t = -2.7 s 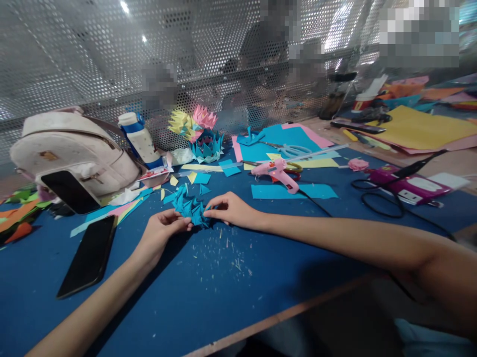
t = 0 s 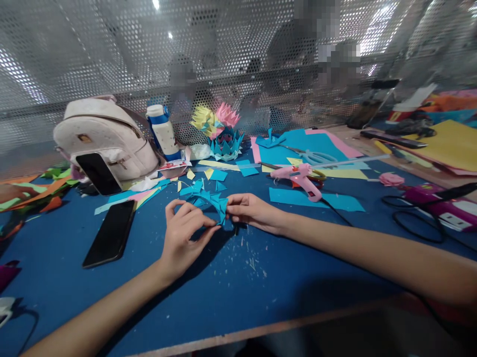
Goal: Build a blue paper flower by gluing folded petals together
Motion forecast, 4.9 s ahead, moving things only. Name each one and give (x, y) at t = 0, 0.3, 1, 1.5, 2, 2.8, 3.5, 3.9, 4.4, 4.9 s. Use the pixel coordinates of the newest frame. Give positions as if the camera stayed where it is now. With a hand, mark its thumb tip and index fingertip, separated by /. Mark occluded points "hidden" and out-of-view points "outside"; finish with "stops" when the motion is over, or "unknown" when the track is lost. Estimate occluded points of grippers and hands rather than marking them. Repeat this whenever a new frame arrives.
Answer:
left hand: (218, 222)/(214, 230) (220, 224)/(215, 230) (215, 220)/(214, 227) (216, 222)/(215, 230) (218, 222)/(221, 226) (219, 227)/(225, 233) (220, 229)/(227, 235) (219, 229)/(226, 234) (219, 225)/(222, 224) (221, 228)/(222, 234)
right hand: (224, 211)/(226, 211) (226, 210)/(224, 211) (227, 212)/(223, 207) (227, 216)/(225, 208) (229, 214)/(226, 206) (233, 228)/(231, 220) (231, 229)/(231, 224) (230, 227)/(231, 224) (231, 213)/(231, 213) (228, 219)/(231, 217)

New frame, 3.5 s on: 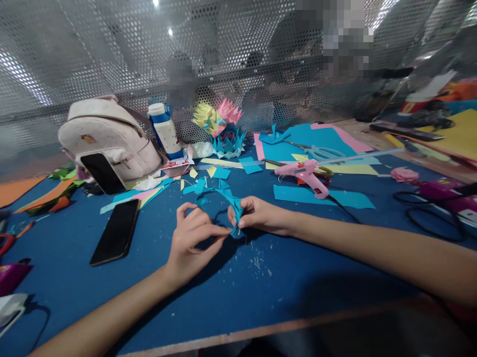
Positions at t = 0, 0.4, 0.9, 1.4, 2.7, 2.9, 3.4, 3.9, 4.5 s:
blue paper flower ring: (221, 210) (221, 211) (220, 204) (221, 205) (220, 203) (221, 207) (218, 208) (216, 208) (213, 203)
left hand: (224, 228)/(231, 234) (223, 228)/(230, 233) (223, 224)/(226, 223) (225, 227)/(226, 233) (217, 220)/(220, 224) (219, 221)/(219, 227) (218, 221)/(218, 226) (216, 219)/(218, 223) (223, 224)/(213, 227)
right hand: (235, 228)/(236, 223) (234, 226)/(235, 223) (235, 212)/(235, 212) (232, 218)/(235, 216) (230, 229)/(230, 217) (230, 226)/(232, 218) (227, 225)/(229, 218) (223, 224)/(225, 221) (225, 222)/(222, 220)

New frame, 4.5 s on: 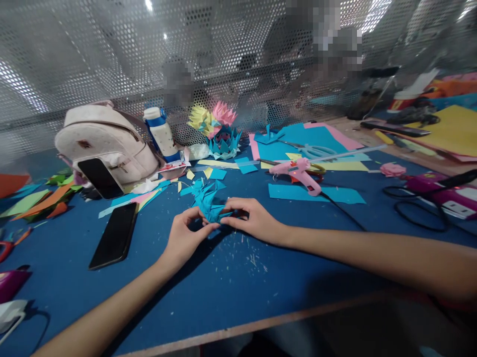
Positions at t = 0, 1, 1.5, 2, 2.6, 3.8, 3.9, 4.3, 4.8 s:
blue paper flower ring: (209, 203) (210, 209) (217, 207) (212, 211) (207, 210) (214, 209) stops
left hand: (219, 223)/(209, 226) (202, 206)/(202, 214) (204, 209)/(210, 203) (215, 218)/(219, 215) (210, 213)/(216, 201) (214, 220)/(214, 216) (215, 220)/(214, 217) (215, 218)/(214, 219) (215, 222)/(216, 217)
right hand: (220, 221)/(218, 219) (224, 210)/(223, 218) (226, 204)/(227, 211) (230, 209)/(219, 214) (220, 233)/(216, 223) (227, 228)/(222, 225) (226, 231)/(221, 226) (224, 233)/(219, 225) (225, 224)/(224, 224)

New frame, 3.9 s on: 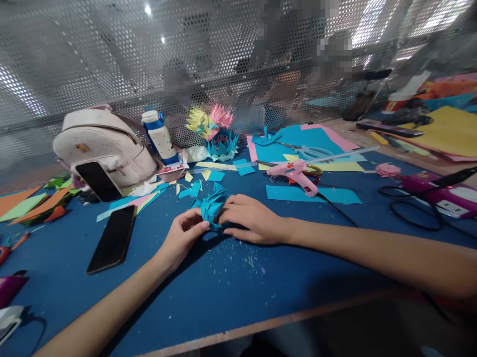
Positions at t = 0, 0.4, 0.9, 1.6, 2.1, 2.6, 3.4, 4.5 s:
left hand: (212, 222)/(211, 219) (212, 220)/(211, 221) (212, 224)/(214, 219) (213, 224)/(215, 226) (210, 226)/(219, 224) (214, 229)/(220, 234) (214, 230)/(218, 233) (215, 233)/(222, 238)
right hand: (223, 233)/(218, 228) (221, 235)/(217, 227) (223, 225)/(221, 226) (219, 229)/(217, 219) (223, 231)/(219, 217) (223, 242)/(224, 232) (223, 239)/(225, 227) (223, 243)/(228, 232)

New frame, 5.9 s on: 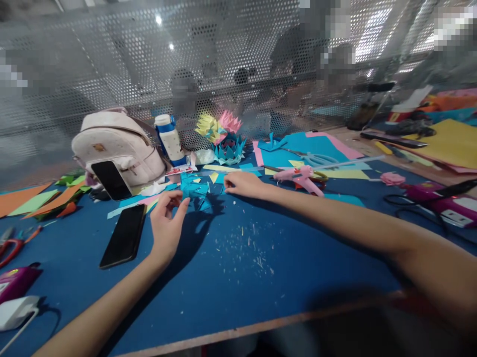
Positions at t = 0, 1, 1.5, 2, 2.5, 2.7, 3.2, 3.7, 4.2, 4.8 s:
blue paper flower ring: (195, 191) (200, 192) (201, 192) (200, 192) (203, 196) (221, 205) (225, 206) (213, 201) (216, 204) (219, 207)
folded blue paper petal: (223, 190) (224, 194) (225, 195) (228, 203) (233, 211) (234, 214) (232, 215) (231, 217) (228, 213) (227, 212)
left hand: (188, 199)/(186, 197) (195, 203)/(193, 200) (196, 202)/(193, 200) (196, 202)/(193, 200) (206, 209)/(202, 207) (213, 221)/(212, 220) (215, 225)/(216, 225) (213, 214)/(208, 215) (220, 217)/(212, 217) (223, 219)/(213, 218)
right hand: (227, 191)/(228, 190) (226, 191)/(225, 191) (229, 190)/(228, 193) (229, 198)/(230, 198) (236, 208)/(239, 205) (234, 212)/(238, 209) (234, 215)/(230, 213) (233, 215)/(236, 213) (231, 214)/(235, 211) (228, 218)/(231, 213)

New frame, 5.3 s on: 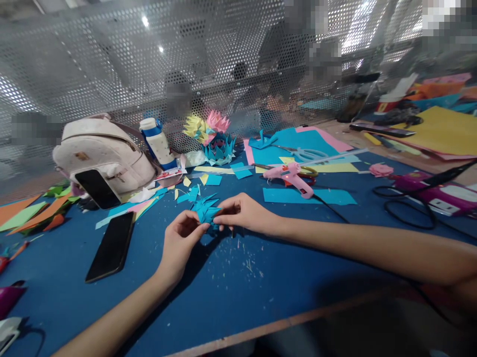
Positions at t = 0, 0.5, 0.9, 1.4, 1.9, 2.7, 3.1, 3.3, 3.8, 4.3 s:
left hand: (210, 224)/(202, 223) (211, 225)/(202, 227) (209, 224)/(199, 229) (210, 224)/(200, 229) (209, 224)/(200, 228) (210, 226)/(202, 230) stops

